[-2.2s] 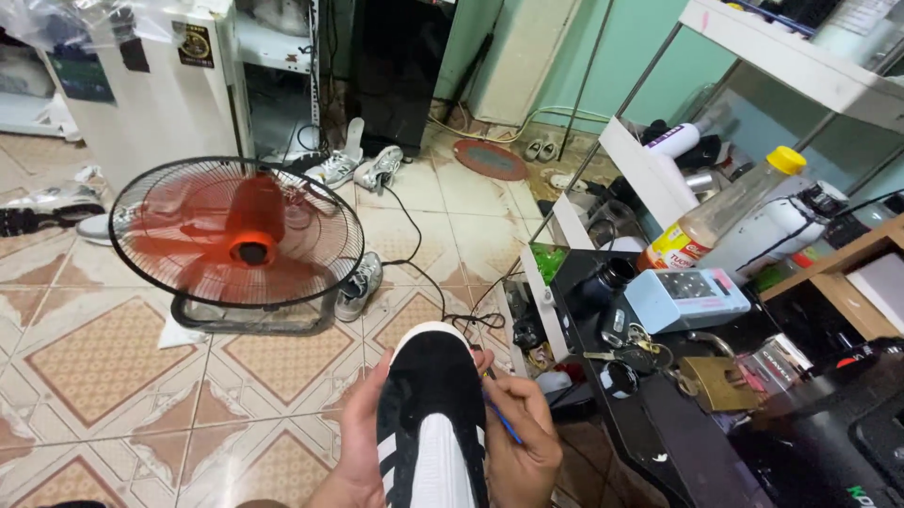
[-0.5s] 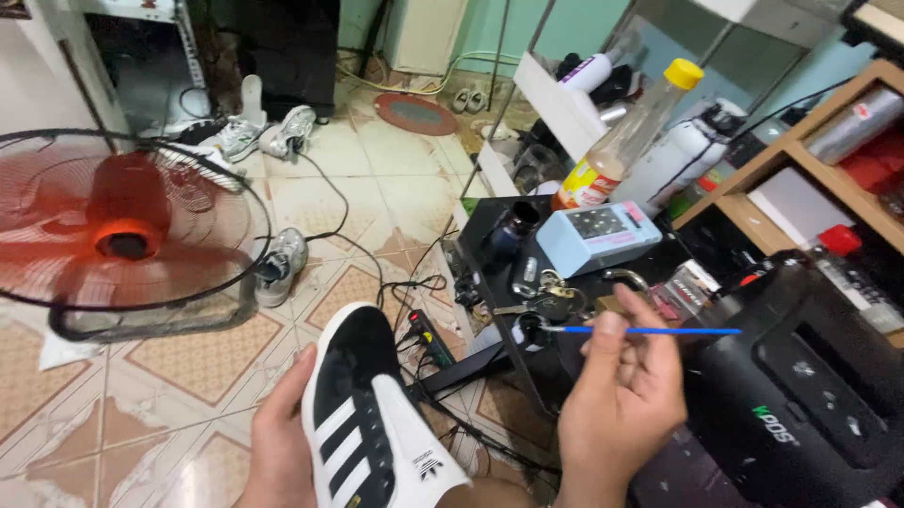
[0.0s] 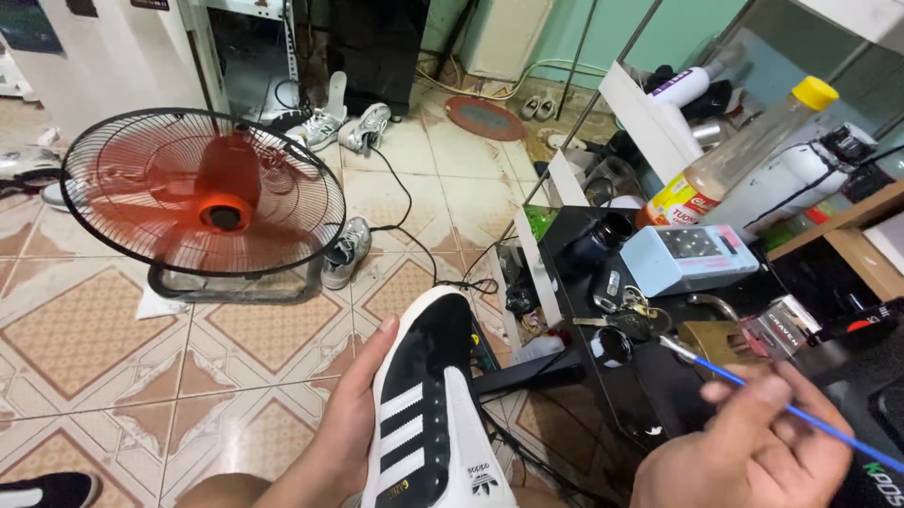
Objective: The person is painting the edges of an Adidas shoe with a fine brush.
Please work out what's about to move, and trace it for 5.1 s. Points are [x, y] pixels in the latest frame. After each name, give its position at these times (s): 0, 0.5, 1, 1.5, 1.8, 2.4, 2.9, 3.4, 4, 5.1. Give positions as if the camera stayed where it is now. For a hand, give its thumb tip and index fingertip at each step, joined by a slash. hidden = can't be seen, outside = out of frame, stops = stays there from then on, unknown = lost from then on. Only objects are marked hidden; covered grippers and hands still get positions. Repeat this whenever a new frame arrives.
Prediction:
black Adidas sneaker with white stripes: [428, 412] [423, 416] [410, 427] [410, 427] [413, 426] [413, 425] [414, 426] [413, 425] [413, 427] [422, 430]
fine blue paintbrush: [770, 399] [573, 427] [560, 436] [547, 435] [546, 434] [546, 440] [547, 451] [546, 452] [553, 449] [622, 469]
left hand: [392, 324]/[453, 356] [408, 335]/[445, 373] [416, 347]/[426, 380] [420, 352]/[426, 331] [422, 354]/[424, 329] [426, 357]/[425, 327] [428, 359]/[424, 327] [429, 360]/[425, 330] [429, 363]/[426, 329] [413, 353]/[435, 376]
right hand: [780, 381]/[791, 372] [581, 432]/[592, 420] [542, 408]/[569, 425] [519, 403]/[554, 418] [514, 399]/[549, 416] [507, 404]/[543, 420] [507, 411]/[545, 429] [508, 410]/[545, 430] [514, 407]/[548, 429] [624, 437]/[650, 468]

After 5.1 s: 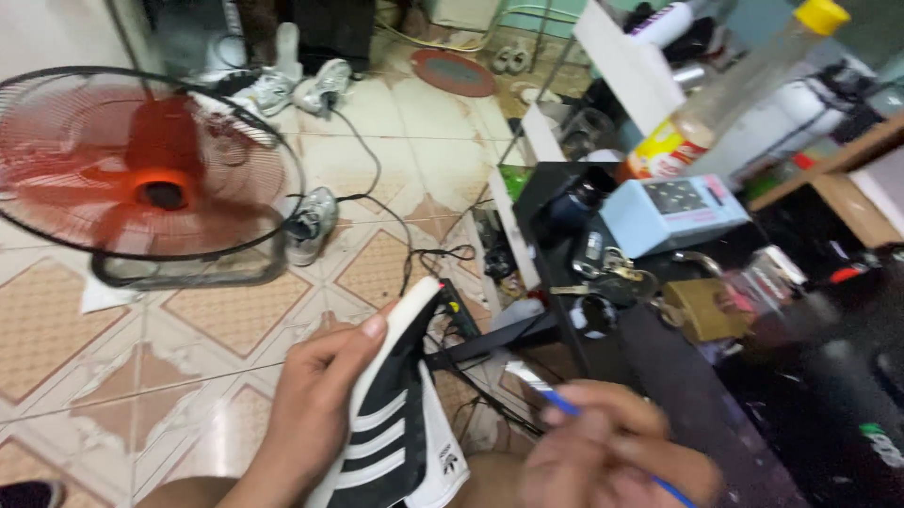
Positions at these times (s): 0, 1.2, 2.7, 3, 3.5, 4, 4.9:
fine blue paintbrush: [600, 435] [553, 417] [536, 411] [535, 412] [538, 422] [550, 425] [740, 395]
left hand: [375, 330]/[403, 351] [379, 323]/[410, 373] [378, 326]/[408, 372] [379, 326]/[408, 373] [381, 327]/[408, 374] [381, 326]/[410, 372] [375, 315]/[418, 348]
right hand: [602, 402]/[630, 431] [511, 421]/[529, 418] [504, 379]/[540, 391] [500, 380]/[536, 395] [496, 386]/[534, 401] [513, 393]/[551, 408] [696, 344]/[732, 375]

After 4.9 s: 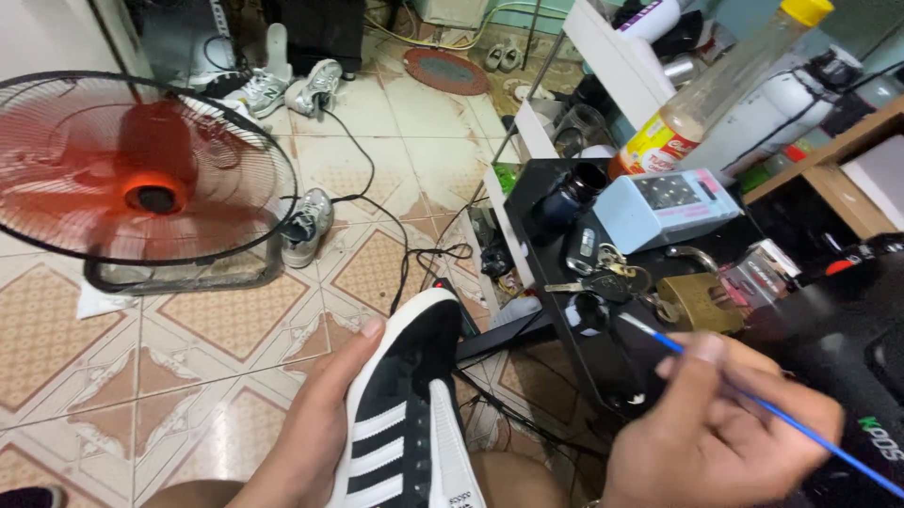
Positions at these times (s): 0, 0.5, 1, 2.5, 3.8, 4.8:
black Adidas sneaker with white stripes: [401, 412] [408, 420] [404, 422] [404, 432] [411, 420] [404, 431]
fine blue paintbrush: [749, 398] [553, 415] [545, 414] [563, 438] [726, 386] [559, 435]
left hand: [378, 320]/[422, 352] [381, 328]/[433, 356] [381, 329]/[433, 363] [385, 337]/[431, 366] [394, 333]/[437, 371] [386, 339]/[431, 371]
right hand: [703, 346]/[740, 377] [517, 381]/[556, 398] [505, 383]/[544, 400] [506, 396]/[544, 409] [669, 336]/[703, 355] [515, 395]/[551, 416]

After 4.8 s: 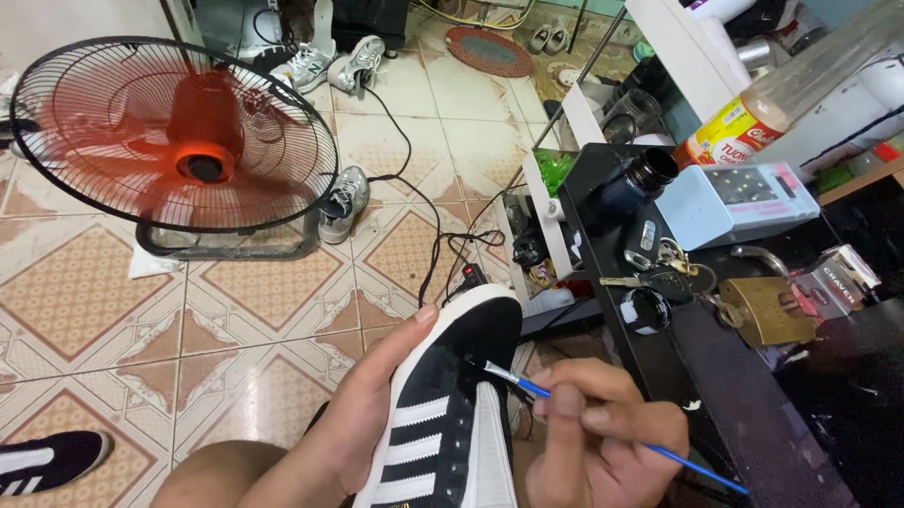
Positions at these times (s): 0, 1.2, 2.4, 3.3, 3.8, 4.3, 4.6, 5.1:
black Adidas sneaker with white stripes: [442, 409] [440, 412] [441, 398] [416, 412] stops
fine blue paintbrush: [607, 426] [603, 442] [795, 389] [604, 433] [574, 413] [570, 412] [571, 414] [582, 416]
left hand: [427, 316]/[471, 352] [420, 315]/[473, 351] [415, 297]/[467, 343] [431, 317]/[444, 301] [431, 319]/[443, 298] [432, 323]/[443, 299] [436, 325]/[442, 299] [441, 330]/[439, 301]
right hand: [561, 382]/[600, 406] [549, 392]/[597, 412] [734, 333]/[781, 356] [574, 395]/[611, 425] [530, 376]/[567, 402] [526, 375]/[568, 397] [528, 378]/[568, 398] [535, 376]/[572, 396]

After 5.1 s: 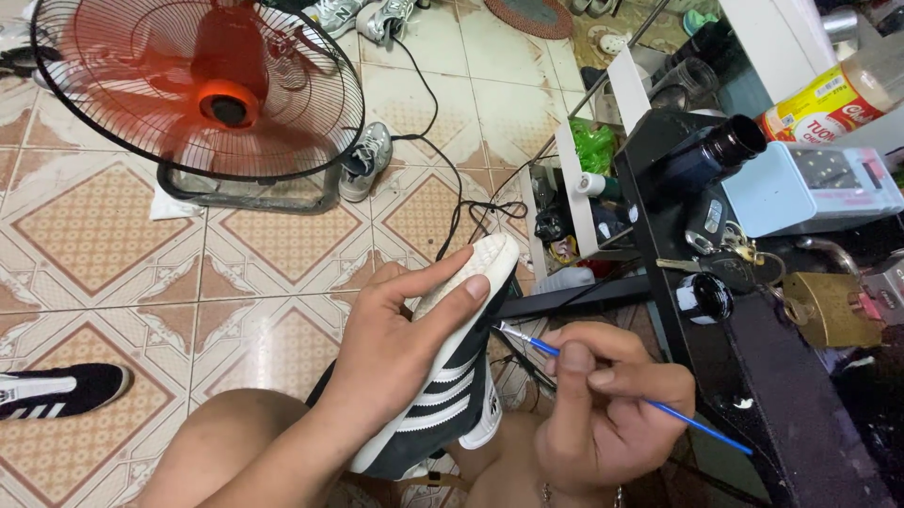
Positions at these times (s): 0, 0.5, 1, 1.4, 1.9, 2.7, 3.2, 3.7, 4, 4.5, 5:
black Adidas sneaker with white stripes: [441, 367] [441, 366] [441, 368] [450, 375] [467, 364] [459, 375] [458, 375] [456, 376] [455, 377] [457, 377] [464, 366]
fine blue paintbrush: [621, 388] [627, 393] [622, 387] [768, 417] [875, 389] [647, 415] [628, 400] [617, 407] [622, 399] [620, 388] [894, 428]
left hand: [477, 288]/[473, 259] [480, 292]/[472, 260] [480, 293]/[474, 262] [465, 280]/[477, 269] [459, 273]/[480, 316] [459, 274]/[492, 305] [460, 276]/[492, 309] [461, 277]/[497, 297] [456, 275]/[487, 312] [455, 274]/[477, 322] [457, 259]/[497, 310]
right hand: [572, 344]/[613, 367] [577, 344]/[618, 370] [577, 342]/[615, 368] [817, 432]/[791, 456] [805, 319]/[852, 358] [602, 372]/[642, 395] [578, 355]/[622, 380] [573, 357]/[615, 385] [579, 351]/[622, 380] [579, 348]/[623, 371] [849, 383]/[892, 415]

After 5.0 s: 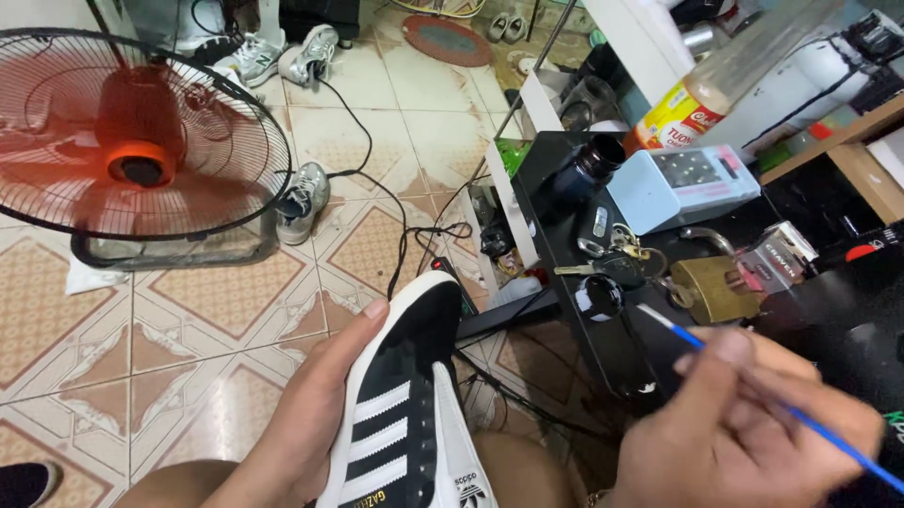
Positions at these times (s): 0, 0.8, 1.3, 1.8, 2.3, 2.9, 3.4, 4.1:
fine blue paintbrush: [770, 395] [615, 393] [546, 386] [535, 380] [532, 381] [568, 402] [737, 357] [647, 413]
right hand: [731, 361]/[766, 384] [656, 378]/[678, 401] [503, 357]/[540, 370] [499, 354]/[535, 367] [498, 356]/[534, 371] [530, 370]/[570, 387] [683, 307]/[717, 331] [634, 372]/[668, 401]

